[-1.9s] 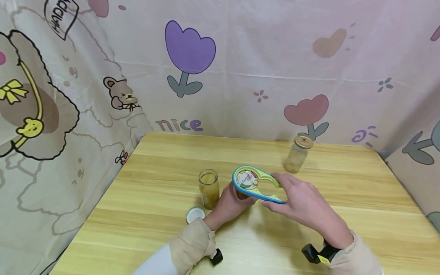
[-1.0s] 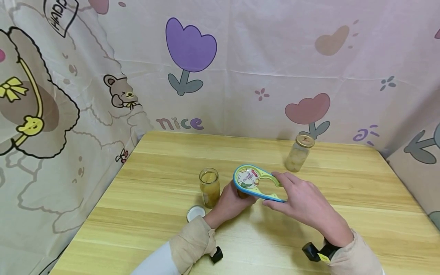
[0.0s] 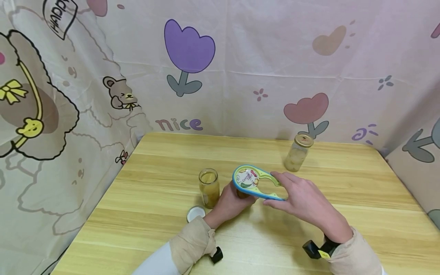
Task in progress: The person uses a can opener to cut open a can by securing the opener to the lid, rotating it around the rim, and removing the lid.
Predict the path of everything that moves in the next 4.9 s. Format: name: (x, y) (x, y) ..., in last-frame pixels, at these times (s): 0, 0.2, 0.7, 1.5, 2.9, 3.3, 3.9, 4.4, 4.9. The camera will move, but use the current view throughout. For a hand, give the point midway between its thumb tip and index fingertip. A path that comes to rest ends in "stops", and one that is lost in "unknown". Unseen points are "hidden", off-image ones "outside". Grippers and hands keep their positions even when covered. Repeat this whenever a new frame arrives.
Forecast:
left hand: (250, 189) (250, 188) (251, 189) (253, 194) (253, 197) stops
right hand: (264, 190) (265, 190) (267, 190) (266, 192) (267, 193) (267, 191) (268, 189) (265, 185) (265, 181)

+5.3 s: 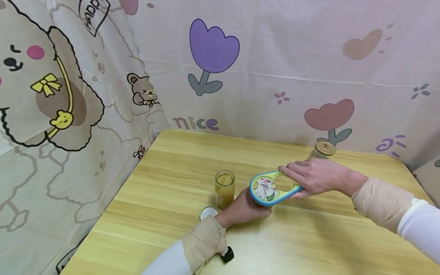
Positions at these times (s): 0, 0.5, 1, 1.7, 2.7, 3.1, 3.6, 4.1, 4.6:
blue and yellow jar opener: (280, 186) (280, 185) (285, 186) (301, 203) (286, 255) (281, 254) (279, 253) (276, 251) (272, 252)
white lid with printed label: (264, 189) (264, 189) (267, 188) (283, 195) (268, 243) (261, 237) (255, 233) (252, 232) (250, 234)
right hand: (283, 184) (284, 182) (289, 186) (303, 209) (297, 273) (283, 266) (272, 258) (268, 248) (278, 271)

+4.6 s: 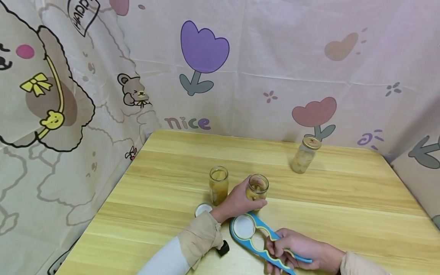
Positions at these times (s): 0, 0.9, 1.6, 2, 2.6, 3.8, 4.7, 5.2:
blue and yellow jar opener: (265, 242) (270, 243) (271, 238) (270, 239) (274, 219) (311, 191) (355, 182) (368, 184)
left hand: (262, 194) (263, 195) (262, 195) (263, 195) (261, 195) (263, 181) (306, 195) (309, 182)
right hand: (271, 260) (275, 259) (273, 253) (273, 257) (273, 235) (312, 189) (354, 180) (367, 180)

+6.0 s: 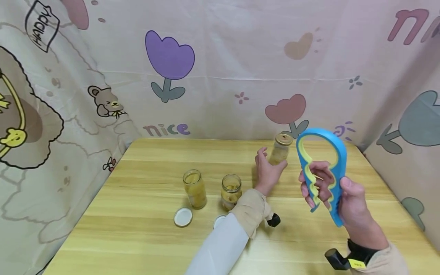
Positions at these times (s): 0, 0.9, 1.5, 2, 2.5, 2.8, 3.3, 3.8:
blue and yellow jar opener: (322, 174) (320, 175) (319, 175) (319, 174) (315, 176) (314, 178) (309, 181) (308, 184)
glass jar of pale fruit: (280, 151) (280, 150) (280, 150) (281, 150) (279, 153) (278, 155) (276, 158) (274, 164)
gold metal lid: (284, 139) (284, 139) (284, 139) (284, 139) (282, 143) (280, 145) (278, 148) (277, 154)
left hand: (274, 155) (279, 149) (279, 146) (280, 144) (281, 150) (280, 153) (279, 158) (278, 163)
right hand: (321, 172) (322, 167) (322, 166) (320, 166) (317, 166) (315, 168) (309, 170) (305, 173)

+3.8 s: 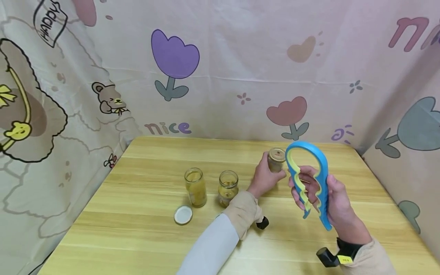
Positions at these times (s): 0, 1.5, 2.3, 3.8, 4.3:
blue and yellow jar opener: (309, 183) (311, 191) (308, 195) (296, 200) (296, 201)
glass jar of pale fruit: (275, 164) (271, 175) (269, 179) (265, 185) (264, 189)
gold metal lid: (278, 154) (273, 165) (272, 169) (267, 175) (267, 179)
left hand: (278, 164) (275, 174) (272, 178) (269, 185) (269, 190)
right hand: (307, 173) (311, 175) (309, 176) (293, 177) (290, 178)

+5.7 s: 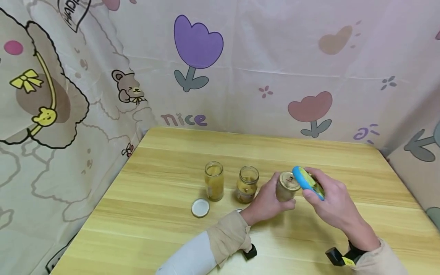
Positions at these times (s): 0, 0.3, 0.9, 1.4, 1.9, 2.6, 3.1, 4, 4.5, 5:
blue and yellow jar opener: (309, 184) (304, 186) (302, 187) (301, 187) (301, 186) (302, 186) (300, 185) (301, 185) (302, 186) (305, 183)
right hand: (299, 180) (291, 181) (288, 185) (287, 187) (286, 186) (288, 187) (288, 187) (287, 187) (288, 189) (292, 186)

